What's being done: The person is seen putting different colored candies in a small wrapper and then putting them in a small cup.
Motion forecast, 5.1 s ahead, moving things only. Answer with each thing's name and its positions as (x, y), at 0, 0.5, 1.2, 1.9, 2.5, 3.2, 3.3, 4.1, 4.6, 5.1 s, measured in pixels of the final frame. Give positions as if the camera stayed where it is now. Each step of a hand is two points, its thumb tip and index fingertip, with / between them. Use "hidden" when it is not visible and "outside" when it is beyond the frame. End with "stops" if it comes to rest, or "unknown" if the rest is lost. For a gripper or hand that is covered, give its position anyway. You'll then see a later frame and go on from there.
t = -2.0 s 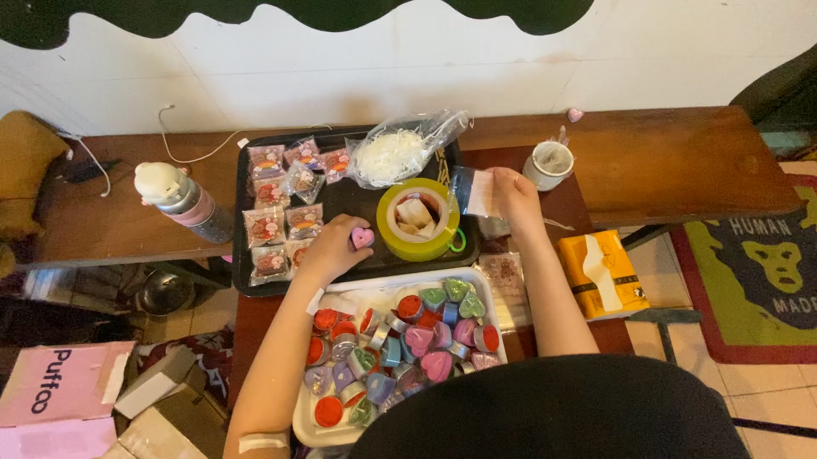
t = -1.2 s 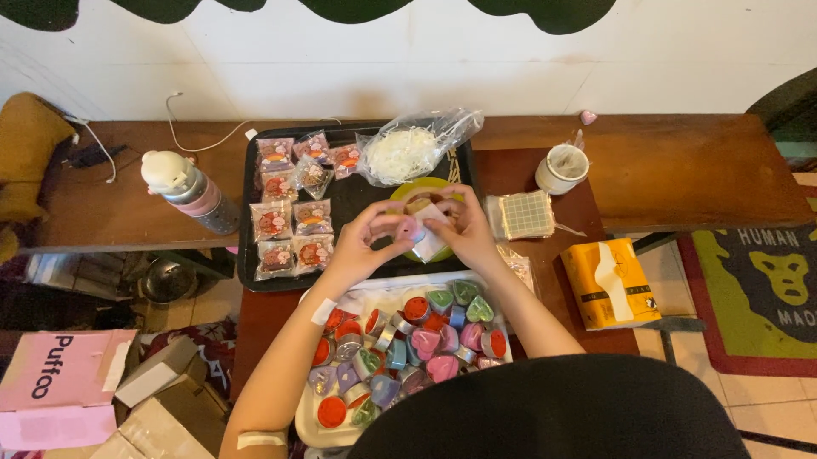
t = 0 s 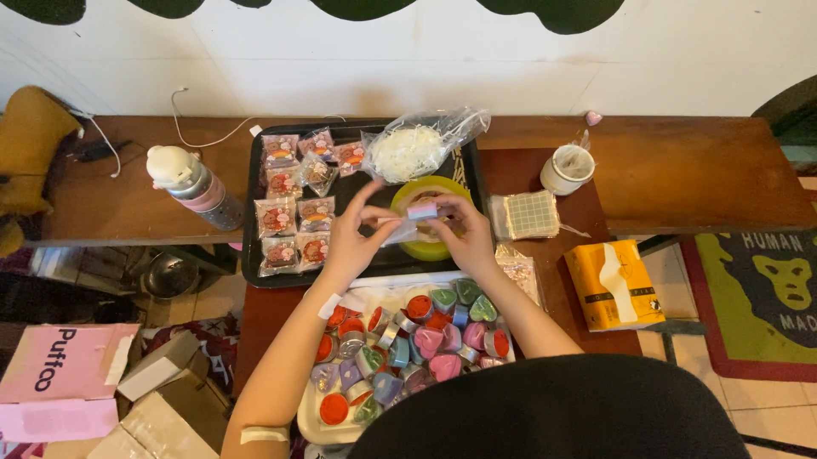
pink heart-shaped candle: (423, 212) (422, 215) (423, 212) (421, 213) (420, 219) (416, 223) (416, 223) (411, 227) stops
left hand: (398, 226)/(381, 181) (401, 230)/(386, 197) (401, 234)/(386, 186) (403, 235)/(395, 215) (403, 236)/(403, 211) (406, 239)/(407, 214) (406, 240)/(407, 214) (405, 239)/(414, 213) (414, 243)/(408, 225) (413, 240)/(414, 217)
right hand: (430, 224)/(434, 203) (431, 225)/(436, 202) (431, 224)/(437, 202) (431, 222)/(434, 200) (431, 224)/(436, 210) (426, 228)/(429, 214) (424, 231)/(427, 215) (432, 231)/(418, 217) (438, 219)/(457, 196) (438, 218)/(453, 203)

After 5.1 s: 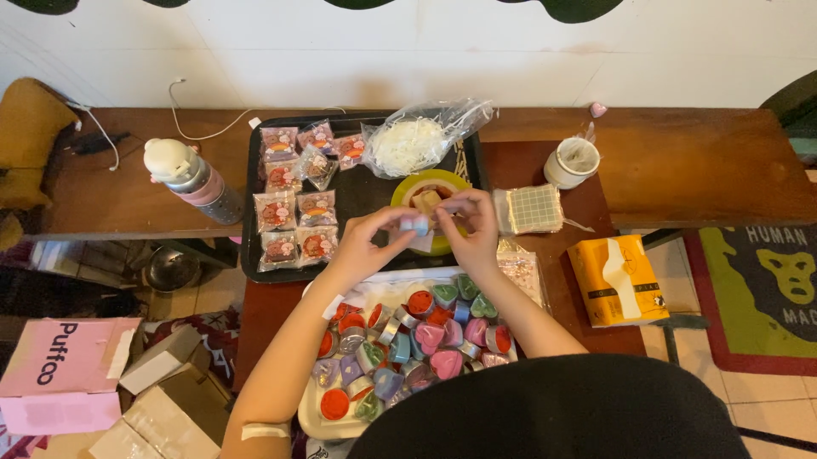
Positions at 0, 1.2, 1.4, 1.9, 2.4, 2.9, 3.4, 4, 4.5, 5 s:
small pink wrapper bag: (417, 232) (424, 234) (427, 235) (416, 228) (412, 223) (403, 232) (403, 234) (401, 233) (415, 222) (415, 228)
left hand: (414, 235)/(416, 212) (414, 242)/(411, 227) (412, 242)/(408, 228) (405, 232)/(403, 208) (409, 236)/(405, 208) (394, 217)/(381, 185) (394, 223)/(373, 192) (389, 218)/(353, 174) (360, 201)/(363, 175) (400, 217)/(404, 212)
right hand: (439, 213)/(455, 197) (442, 212)/(458, 198) (444, 210)/(461, 199) (432, 222)/(437, 203) (418, 232)/(420, 213) (413, 236)/(416, 221) (411, 239)/(414, 226) (411, 238)/(415, 225) (428, 220)/(435, 207) (433, 217)/(437, 206)

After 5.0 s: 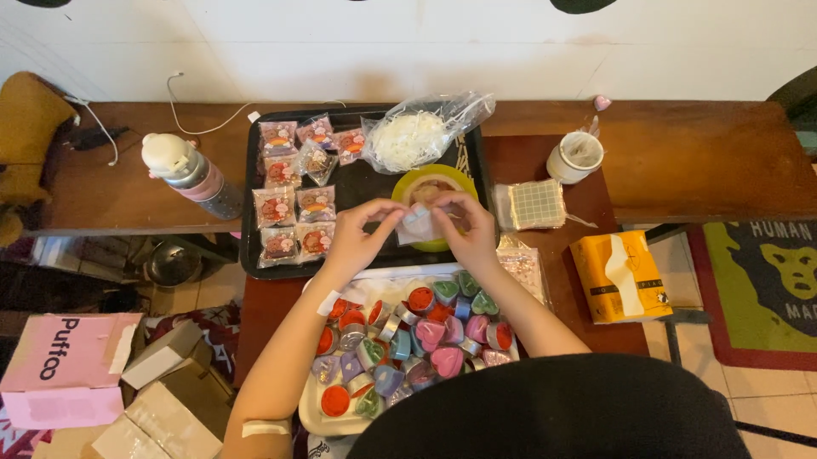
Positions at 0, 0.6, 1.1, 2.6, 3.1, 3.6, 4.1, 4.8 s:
left hand: (401, 215)/(405, 209) (397, 217)/(397, 212) (409, 229)/(403, 217) (399, 220)/(393, 207) (410, 226)/(397, 194) (407, 221)/(384, 187) (396, 214)/(390, 210) (395, 219)/(401, 217)
right hand: (435, 215)/(439, 204) (419, 232)/(425, 221) (432, 218)/(444, 194) (432, 217)/(433, 214) (433, 219)/(435, 214) (431, 223)/(440, 197) (433, 217)/(431, 211) (442, 217)/(435, 219)

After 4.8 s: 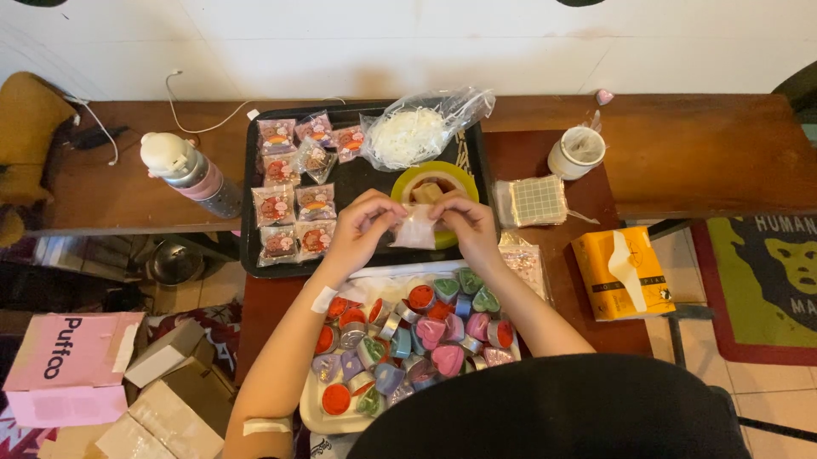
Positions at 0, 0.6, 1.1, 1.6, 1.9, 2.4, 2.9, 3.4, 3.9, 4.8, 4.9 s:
small pink wrapper bag: (415, 229) (406, 213) (363, 196) (360, 175) stops
crumpled white tissue: (428, 193) (428, 193) (428, 193) (431, 210) (428, 211) (433, 200) (423, 206) (427, 205) (421, 215) (440, 192) (440, 192)
round red tealight candle: (421, 297) (421, 297) (421, 297) (421, 297) (421, 297) (421, 297) (419, 282) (419, 218) (410, 221) (363, 224) (366, 226)
left hand: (394, 215)/(401, 214) (390, 214)/(382, 181) (380, 224)/(377, 203) (412, 232)/(421, 208) (407, 232)/(402, 227) (411, 272)/(411, 247) (432, 302)/(430, 277) (417, 233)/(399, 187) (416, 237)/(388, 180) (367, 234)/(352, 196) (372, 239)/(358, 198)
right hand: (442, 214)/(435, 216) (442, 208)/(454, 182) (460, 188)/(465, 173) (429, 220)/(428, 217) (422, 239)/(420, 228) (452, 201)/(456, 196) (446, 202)/(451, 197) (441, 212)/(429, 208) (427, 227)/(421, 207) (531, 194)/(559, 156) (533, 199)/(560, 156)

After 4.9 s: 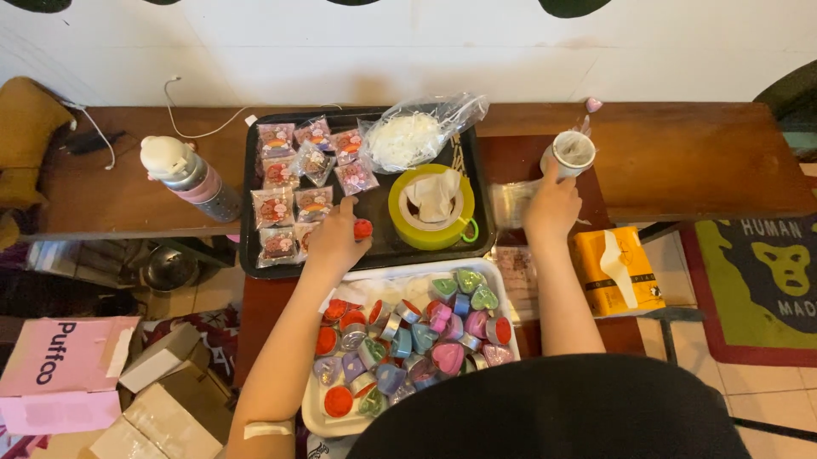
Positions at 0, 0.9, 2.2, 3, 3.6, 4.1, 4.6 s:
green checked wrapper bag: (516, 201) (504, 196) (505, 203) (444, 171) (341, 197) (328, 197) (295, 188)
stack of small wrapper bags: (513, 205) (506, 199) (503, 199) (501, 195) (532, 196) (532, 204) (532, 204)
left hand: (368, 241)/(354, 201) (373, 240)/(360, 205) (471, 191)/(485, 189) (389, 174)/(382, 160) (340, 197)/(335, 189) (332, 191)/(330, 191) (303, 182)/(305, 189)
right hand: (526, 200)/(551, 158) (506, 170)/(491, 174) (511, 168)/(497, 170) (510, 167)/(503, 173) (492, 171)/(483, 167) (412, 215)/(411, 208) (369, 245)/(361, 219)

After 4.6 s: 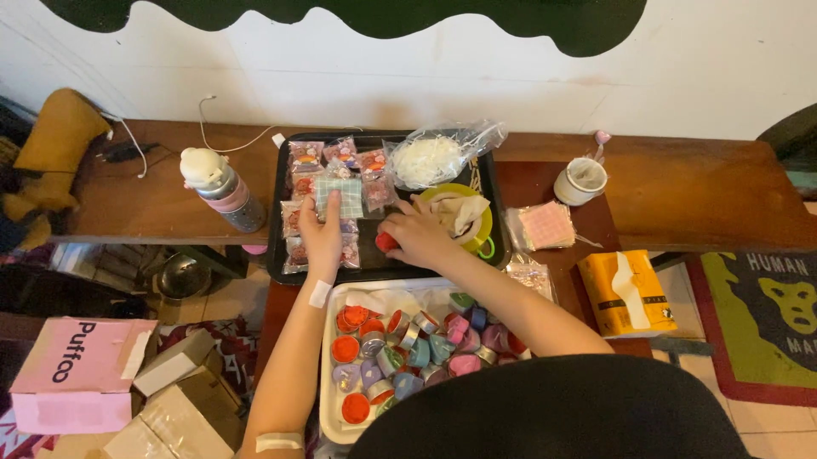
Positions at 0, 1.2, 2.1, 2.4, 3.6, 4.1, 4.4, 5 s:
round red tealight candle: (386, 240) (436, 233) (432, 252) (431, 252) hidden hidden hidden hidden
green checked wrapper bag: (338, 198) (403, 233) (405, 246) (406, 248) (425, 248) stops
left hand: (335, 194)/(336, 201) (405, 240)/(396, 225) (419, 258)/(419, 229) (419, 263)/(420, 233) (415, 252)/(420, 234) (410, 245)/(411, 230) (406, 238)/(408, 233) (407, 237)/(411, 227)
right hand: (391, 257)/(385, 232) (448, 236)/(441, 217) (446, 256)/(450, 238) (441, 255)/(448, 237) (450, 235)/(449, 224) (441, 246)/(442, 237) (442, 243)/(445, 239) (449, 235)/(442, 230)

